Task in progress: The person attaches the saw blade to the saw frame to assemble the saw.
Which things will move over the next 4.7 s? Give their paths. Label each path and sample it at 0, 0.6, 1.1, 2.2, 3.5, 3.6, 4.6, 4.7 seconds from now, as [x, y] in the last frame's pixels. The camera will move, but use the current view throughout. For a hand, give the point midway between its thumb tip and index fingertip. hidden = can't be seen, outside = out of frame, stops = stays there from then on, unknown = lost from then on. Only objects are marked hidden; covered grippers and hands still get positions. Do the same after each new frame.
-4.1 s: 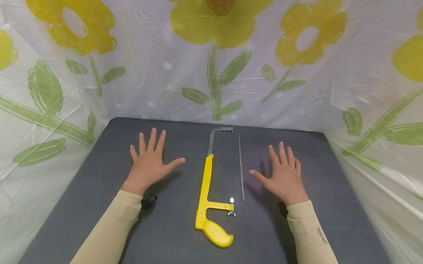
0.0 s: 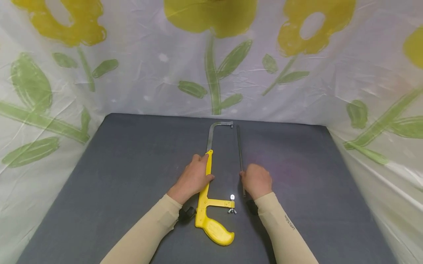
left hand: [207, 165] [207, 166] [208, 166] [208, 166] [208, 166] [208, 166] [204, 175] [204, 175]
right hand: [240, 177] [240, 171] [237, 171] [232, 172] [230, 172] [230, 172] [231, 199] [230, 205]

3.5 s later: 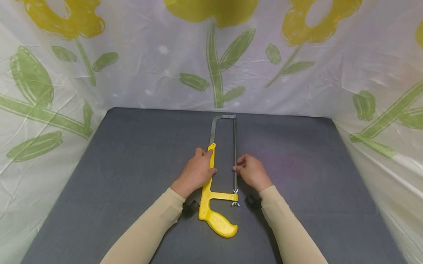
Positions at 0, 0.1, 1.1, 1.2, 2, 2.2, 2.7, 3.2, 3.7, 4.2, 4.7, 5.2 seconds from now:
left hand: [210, 160] [211, 160] [207, 169] stops
right hand: [232, 166] [232, 166] [234, 193] [232, 199] [229, 206] [230, 205] [229, 206] [229, 206] [231, 205] [232, 204] stops

